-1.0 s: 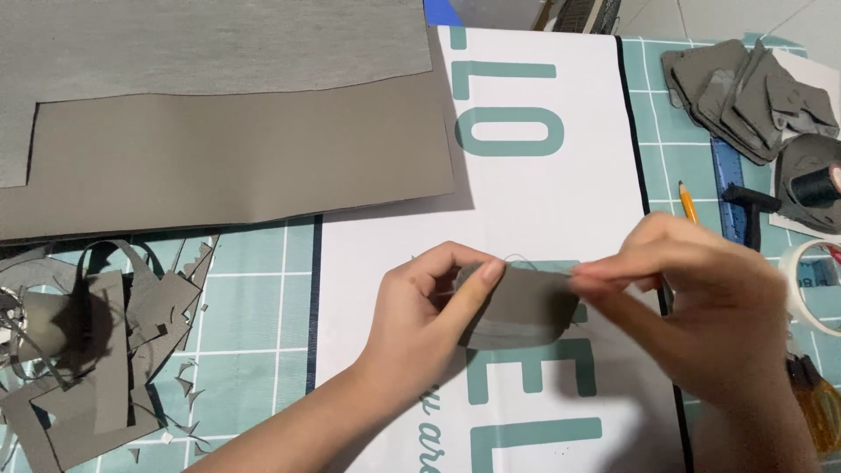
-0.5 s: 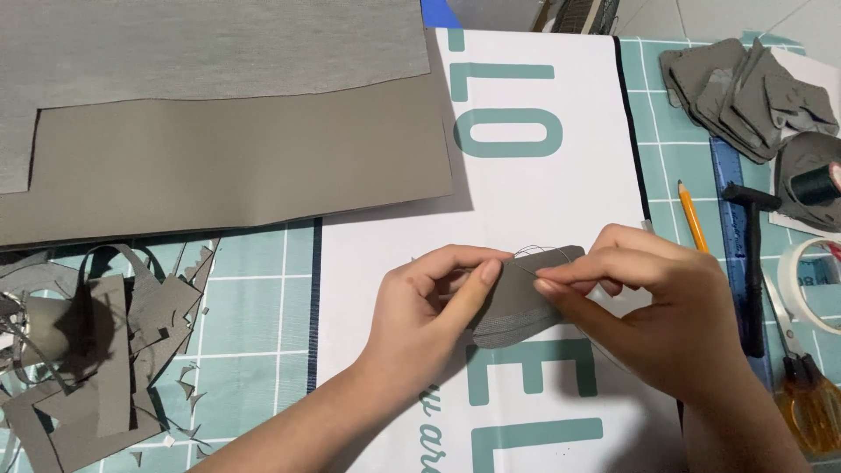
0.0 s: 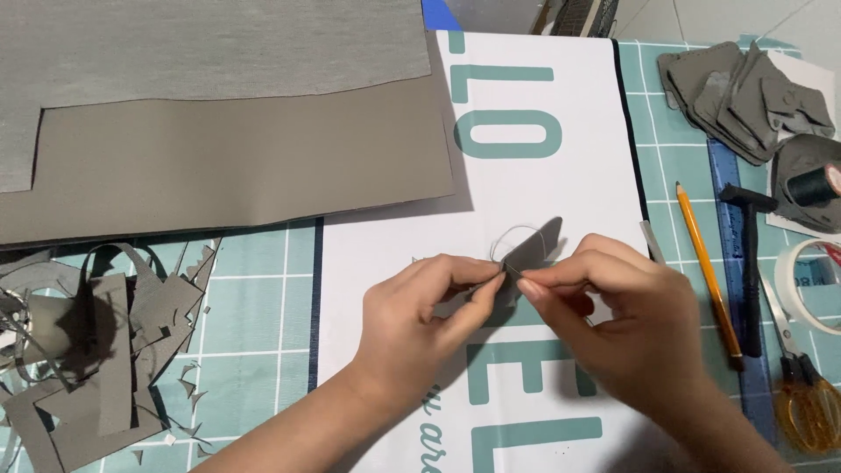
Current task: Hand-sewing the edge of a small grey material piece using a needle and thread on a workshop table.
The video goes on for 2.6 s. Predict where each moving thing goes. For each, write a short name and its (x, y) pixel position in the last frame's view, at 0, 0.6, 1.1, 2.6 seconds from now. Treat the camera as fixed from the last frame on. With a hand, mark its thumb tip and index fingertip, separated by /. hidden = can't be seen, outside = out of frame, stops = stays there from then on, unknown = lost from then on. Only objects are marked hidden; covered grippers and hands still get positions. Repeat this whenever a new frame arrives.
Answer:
small grey material piece: (520, 263) (516, 267) (462, 302) (476, 324)
sewing needle with dark thread: (515, 273) (511, 270) (626, 227) (503, 292)
left hand: (493, 282)/(491, 279) (489, 276)/(487, 271) (475, 259)/(485, 273) (493, 263)/(559, 284)
right hand: (528, 287)/(527, 287) (525, 284)/(532, 293) (627, 234)/(638, 237) (521, 310)/(535, 321)

